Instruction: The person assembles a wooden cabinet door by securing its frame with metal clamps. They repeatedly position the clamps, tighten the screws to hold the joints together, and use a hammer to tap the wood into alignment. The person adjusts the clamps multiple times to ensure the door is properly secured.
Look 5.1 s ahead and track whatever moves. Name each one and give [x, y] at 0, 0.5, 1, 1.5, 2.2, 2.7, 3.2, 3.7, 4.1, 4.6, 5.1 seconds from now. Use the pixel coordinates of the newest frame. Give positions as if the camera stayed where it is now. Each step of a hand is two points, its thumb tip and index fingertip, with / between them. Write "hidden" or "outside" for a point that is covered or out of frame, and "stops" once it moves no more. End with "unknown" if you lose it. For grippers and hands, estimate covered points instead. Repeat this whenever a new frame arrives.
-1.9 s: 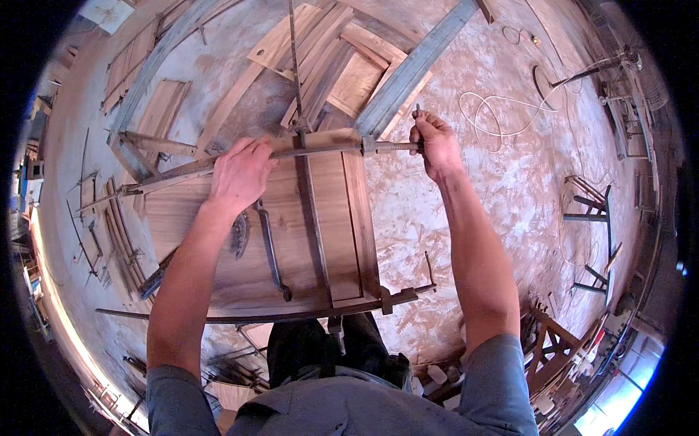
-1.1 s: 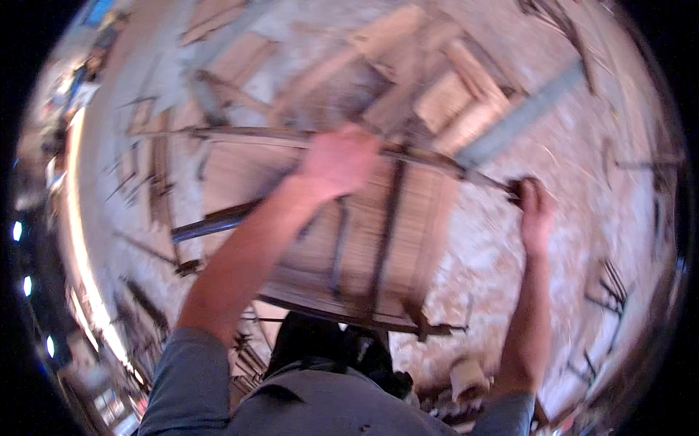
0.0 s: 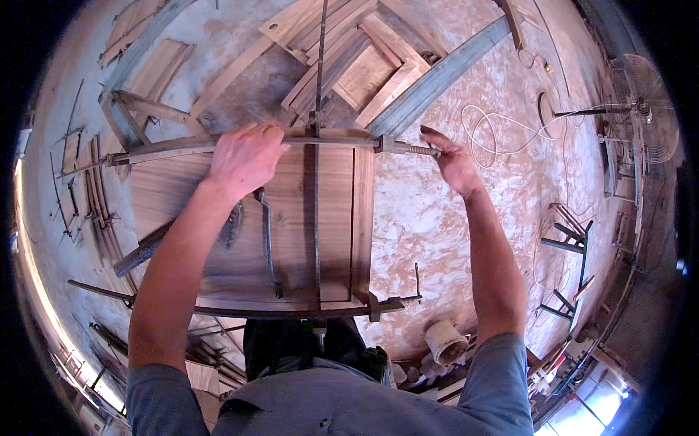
long metal bar clamp: [262, 142] [263, 142] [268, 141] [264, 142] [271, 145] [273, 145] [265, 144] [257, 142] [249, 141] [261, 140] [288, 147]
offset ring wrench: [268, 242] [268, 242] [268, 242] [268, 242] [268, 242] [268, 242] [268, 242] [268, 242] [268, 242] [359, 265] [475, 226]
left hand: [280, 148]/[276, 133] [273, 150]/[272, 134] [272, 150]/[272, 131] [275, 150]/[273, 134] [278, 152]/[277, 137] [278, 152]/[277, 136] [279, 152]/[279, 137] [293, 152]/[285, 145] [293, 151]/[284, 142] [286, 152]/[282, 132] [383, 173]/[395, 138]
right hand: [430, 151]/[421, 142] [426, 195]/[431, 199] [437, 153]/[436, 149] [431, 129]/[434, 120] [429, 162]/[433, 156] [420, 165]/[420, 162] [424, 138]/[419, 165] [430, 147]/[430, 170] [288, 267]/[291, 251] [354, 277]/[360, 253] [472, 229]/[469, 224]

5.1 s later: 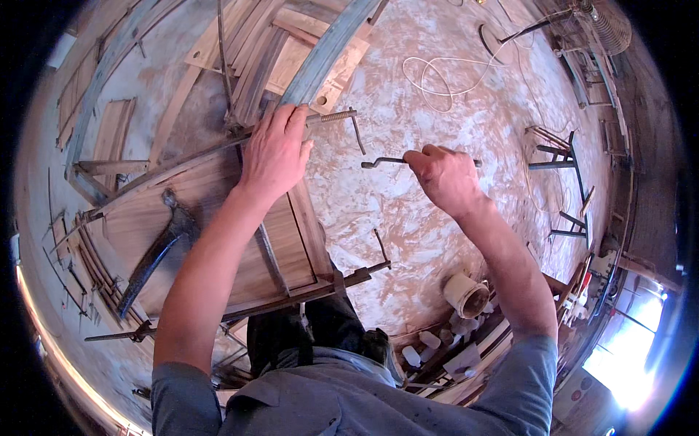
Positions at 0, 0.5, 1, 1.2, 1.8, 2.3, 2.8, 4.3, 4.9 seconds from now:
long metal bar clamp: [213, 152] [207, 157] [202, 170] [206, 170] [216, 168] [208, 173] [212, 171] [196, 163] [197, 162]
offset ring wrench: [417, 161] [384, 85] [353, 88] [356, 93] [367, 107] [365, 134] [369, 171] [373, 174] [172, 238]
claw hammer: [156, 251] [156, 251] [156, 251] [156, 251] [156, 251] [156, 251] [156, 251] [156, 251] [132, 281]
left hand: [307, 143]/[304, 107] [308, 128]/[305, 124] [320, 145]/[318, 137] [324, 153]/[321, 141] [325, 164]/[321, 145] [327, 166]/[323, 150] [326, 162]/[323, 148] [320, 146]/[320, 115] [182, 250]/[186, 246]
right hand: [421, 167]/[416, 163] [391, 92]/[395, 90] [347, 79]/[347, 75] [350, 86]/[350, 81] [343, 98]/[358, 88] [338, 129]/[354, 132] [346, 176]/[359, 192] [366, 174]/[365, 185] [222, 311]/[228, 299]

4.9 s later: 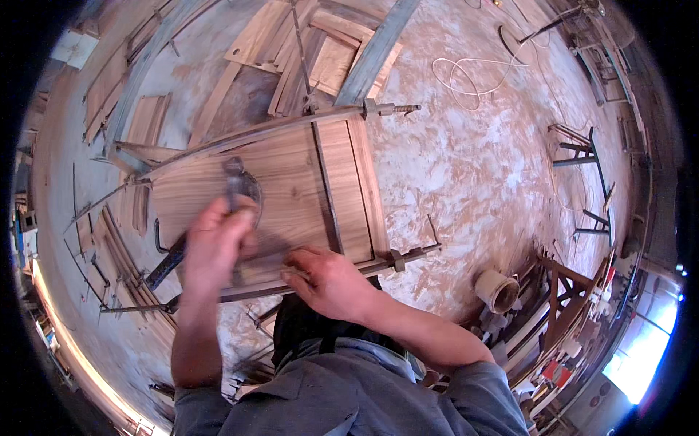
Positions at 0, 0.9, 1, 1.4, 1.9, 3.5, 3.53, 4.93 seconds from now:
offset ring wrench: [235, 202] [216, 207] [239, 215] [325, 241] [322, 236] [333, 233] stops
claw hammer: [191, 238] [200, 192] [221, 148] [446, 256] [452, 296] [434, 230] [438, 232] [457, 284]
left hand: [246, 212]/[250, 210] [210, 208]/[195, 183] [249, 170]/[222, 147] [342, 242]/[325, 238] [338, 234]/[321, 242] [341, 237]/[324, 243] [340, 235]/[324, 241] [338, 231]/[322, 240]
right hand: [288, 273]/[292, 263] [261, 308]/[264, 274] [258, 293]/[269, 246] [435, 284]/[431, 274] [452, 265]/[440, 279] [419, 181]/[411, 200] [423, 185]/[414, 204] [448, 242]/[442, 261]

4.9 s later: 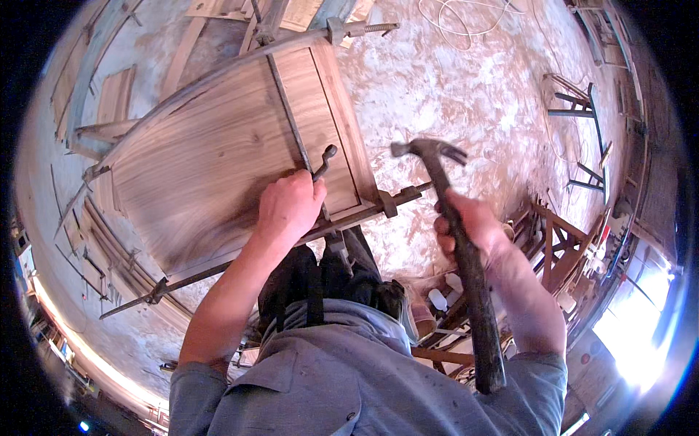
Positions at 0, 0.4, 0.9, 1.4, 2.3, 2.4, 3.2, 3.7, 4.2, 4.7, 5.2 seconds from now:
long metal bar clamp: [300, 240] [300, 240] [300, 240] [300, 240] [300, 240] [260, 258] [300, 240] [303, 241] [288, 229] [275, 226] [264, 233]
offset ring wrench: [313, 178] [315, 177] [319, 188] [238, 278] [225, 261] [230, 257] [243, 263] [241, 265] [243, 241] [254, 240] [242, 230]
claw hammer: [461, 240] [456, 240] [416, 197] [273, 193] [259, 209] stops
left hand: [321, 181]/[304, 193] [322, 181]/[306, 191] [326, 199]/[319, 203] [261, 281]/[255, 282] [241, 261]/[233, 266] [245, 253]/[238, 257] [248, 267]/[240, 255] [245, 271]/[242, 262] [252, 250]/[242, 239] stops
right hand: [449, 190]/[442, 212] [440, 203]/[436, 223] [415, 227]/[420, 212] [304, 216]/[310, 189] [386, 202]/[395, 180] [442, 195]/[451, 175] [416, 202]/[420, 175] [421, 172]/[426, 181] [423, 163]/[423, 187] [420, 154]/[412, 177] [422, 163]/[417, 185]

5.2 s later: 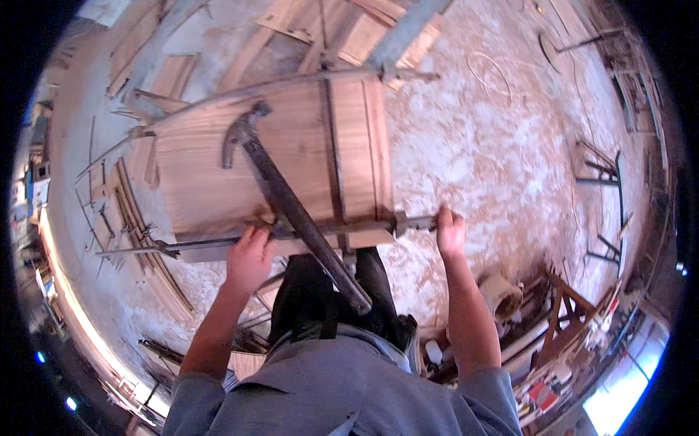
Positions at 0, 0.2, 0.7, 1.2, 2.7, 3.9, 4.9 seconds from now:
long metal bar clamp: [284, 234] [288, 234] [294, 213] [284, 211] [296, 230] [290, 251] [296, 252]
offset ring wrench: [265, 223] [254, 222] [264, 211] [230, 201] [221, 152] stops
left hand: [272, 244]/[265, 231] [271, 245]/[265, 233] [269, 222]/[259, 211] [236, 204]/[232, 195] [282, 240]/[268, 238] [270, 251]/[268, 240] [272, 246]/[269, 243]
right hand: [443, 204]/[435, 224] [446, 205]/[438, 223] [452, 183]/[441, 202] [439, 185]/[440, 209] [450, 195]/[447, 186] [447, 240]/[458, 210] [397, 236]/[406, 208]

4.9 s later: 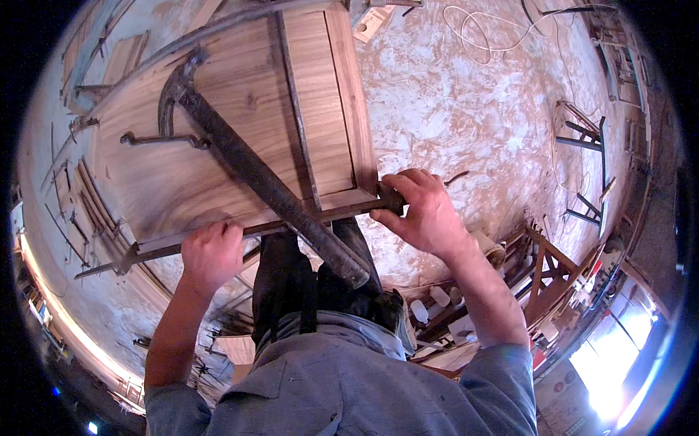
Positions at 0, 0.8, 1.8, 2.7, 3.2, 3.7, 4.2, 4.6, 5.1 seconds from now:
long metal bar clamp: [268, 228] [219, 230] [275, 216] [278, 216] [278, 208] [278, 209] [274, 212] [275, 210] [270, 216]
left hand: [237, 238]/[232, 236] [253, 230]/[244, 230] [244, 231]/[230, 229] [236, 234]/[226, 229] [236, 223]/[222, 224] [235, 223]/[221, 222] [237, 222]/[224, 222] [242, 224]/[226, 224] [248, 226]/[232, 227]
right hand: [379, 215]/[387, 181] [449, 206]/[455, 177] [442, 168]/[437, 167] [428, 183]/[423, 180] [427, 160]/[423, 176] [436, 193]/[437, 188] [435, 182]/[434, 177] [443, 153]/[437, 145] [431, 144]/[424, 151]

